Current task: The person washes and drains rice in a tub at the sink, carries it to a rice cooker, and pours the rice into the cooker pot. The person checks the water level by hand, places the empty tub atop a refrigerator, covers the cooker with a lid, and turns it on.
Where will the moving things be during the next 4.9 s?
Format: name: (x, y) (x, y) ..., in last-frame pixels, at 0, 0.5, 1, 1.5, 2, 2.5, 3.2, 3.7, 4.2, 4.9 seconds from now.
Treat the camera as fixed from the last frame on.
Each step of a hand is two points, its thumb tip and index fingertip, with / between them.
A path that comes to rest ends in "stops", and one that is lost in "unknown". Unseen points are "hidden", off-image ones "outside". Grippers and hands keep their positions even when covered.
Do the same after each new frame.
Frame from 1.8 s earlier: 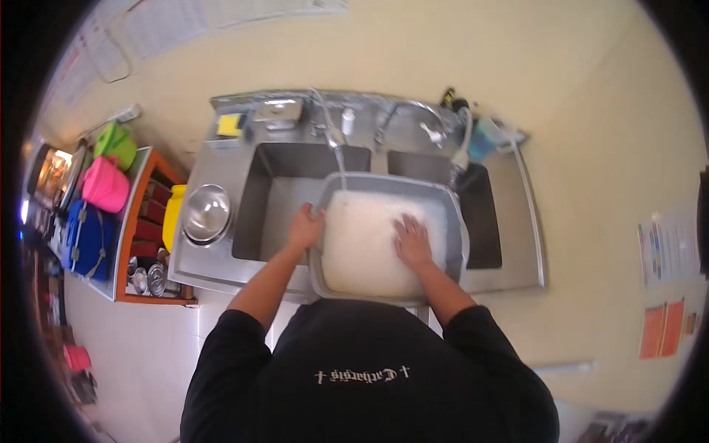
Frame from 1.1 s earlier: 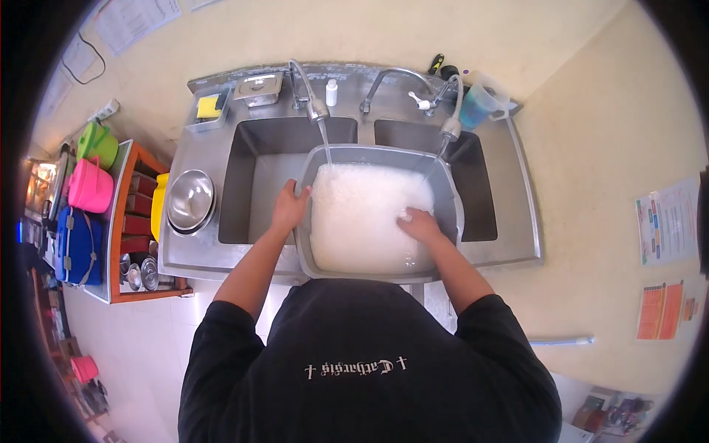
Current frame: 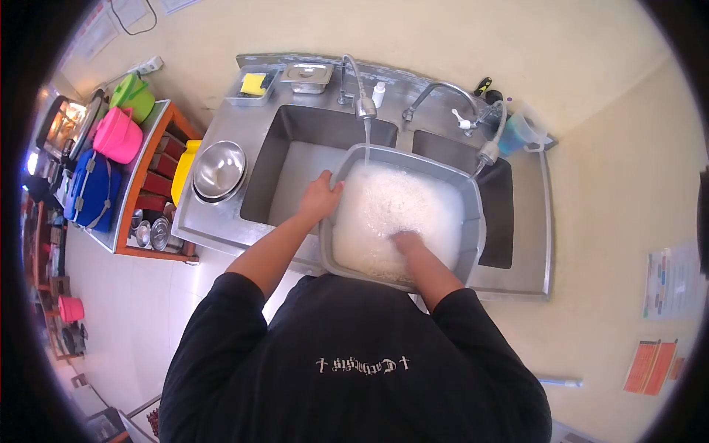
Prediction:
right hand: (388, 246)/(390, 241) (417, 219)/(427, 207) (398, 252)/(409, 247) (371, 230)/(377, 225) (411, 208)/(416, 204) (398, 249)/(397, 251) (386, 218)/(391, 217) (415, 223)/(423, 218) (375, 243)/(372, 243) (398, 210)/(402, 201)

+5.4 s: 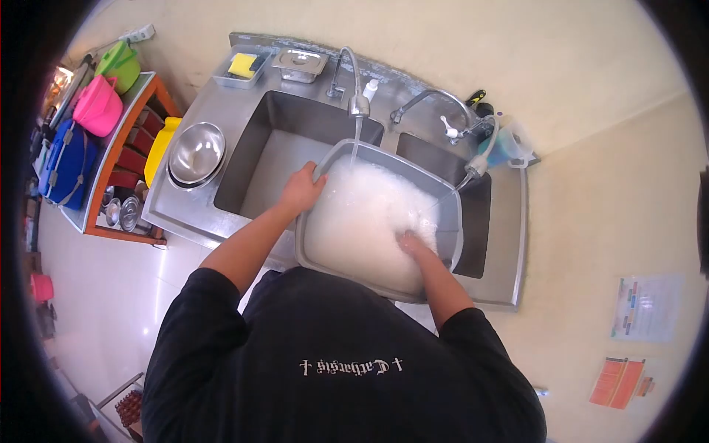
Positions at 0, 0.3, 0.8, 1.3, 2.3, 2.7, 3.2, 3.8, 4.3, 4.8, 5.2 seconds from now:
right hand: (395, 238)/(401, 232) (367, 251)/(368, 250) (353, 224)/(357, 224) (394, 214)/(399, 214) (345, 233)/(348, 227) (373, 210)/(373, 208) (364, 232)/(360, 232) (330, 230)/(335, 229) (377, 216)/(382, 218) (391, 246)/(400, 250) (340, 250)/(350, 253)

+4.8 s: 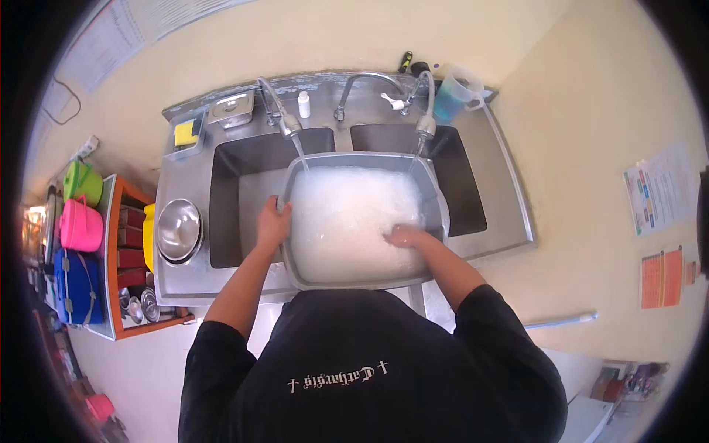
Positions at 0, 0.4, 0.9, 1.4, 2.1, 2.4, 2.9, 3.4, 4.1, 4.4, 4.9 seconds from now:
right hand: (380, 237)/(393, 236) (334, 261)/(346, 259) (345, 226)/(347, 226) (386, 220)/(392, 216) (349, 257)/(353, 256) (346, 231)/(347, 228) (382, 222)/(391, 221) (330, 256)/(341, 254) (370, 220)/(376, 215) (370, 234)/(384, 234) (342, 244)/(351, 238)

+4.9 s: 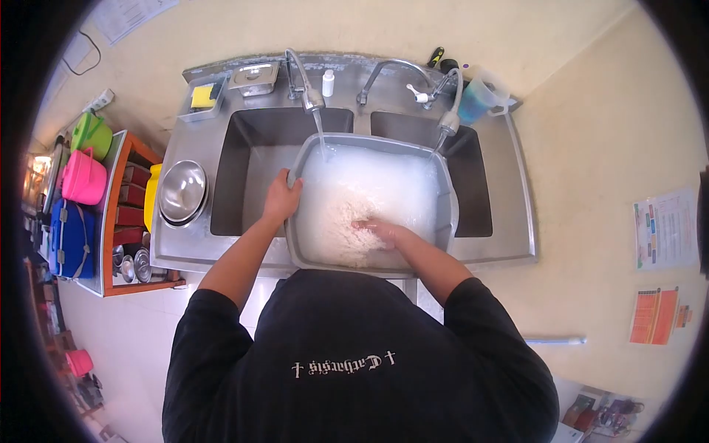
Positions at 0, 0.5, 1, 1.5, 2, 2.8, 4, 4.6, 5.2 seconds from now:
right hand: (348, 227)/(357, 222) (369, 207)/(375, 190) (367, 228)/(369, 231) (349, 220)/(344, 208) (380, 217)/(383, 209) (384, 195)/(392, 201) (408, 163)/(411, 169) (409, 161)/(413, 167) (405, 178)/(412, 178)

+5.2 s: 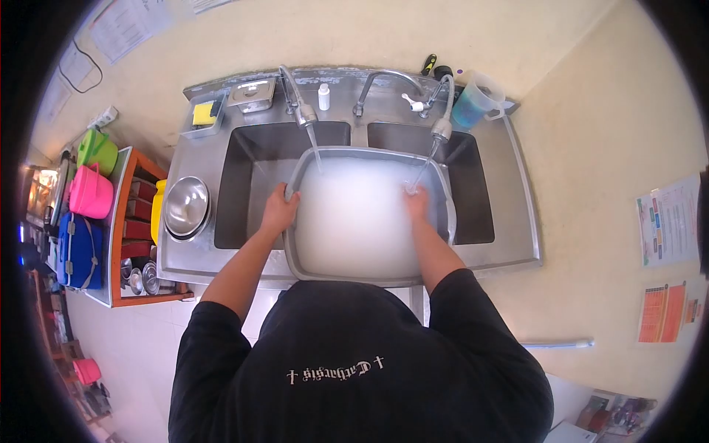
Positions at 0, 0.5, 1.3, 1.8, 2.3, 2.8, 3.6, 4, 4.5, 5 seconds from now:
gray plastic tub of rice: (369, 216) (369, 216) (364, 217) (364, 217) (351, 220) (341, 229) (323, 231) (318, 233) (314, 230) (308, 230)
gooseneck faucet with spray head: (300, 103) (300, 103) (300, 103) (256, 120) stops
flexible hose faucet with spray head: (448, 114) (448, 114) (448, 114) (470, 126) (462, 125) stops
left hand: (298, 194)/(288, 187) (297, 194)/(289, 189) (351, 133)/(350, 107) (280, 133)/(269, 123) (294, 250)/(286, 249) (276, 242)/(270, 243) (265, 236)/(269, 238) (263, 235)/(267, 236) (262, 233)/(266, 231) (261, 230)/(266, 227)
right hand: (404, 188)/(411, 187) (384, 191)/(398, 187) (385, 136)/(396, 116) (457, 156)/(462, 151) (438, 240)/(439, 231) (428, 252)/(428, 238) (416, 262)/(417, 247) (408, 261)/(412, 246) (409, 256)/(410, 240) (399, 248)/(400, 237)

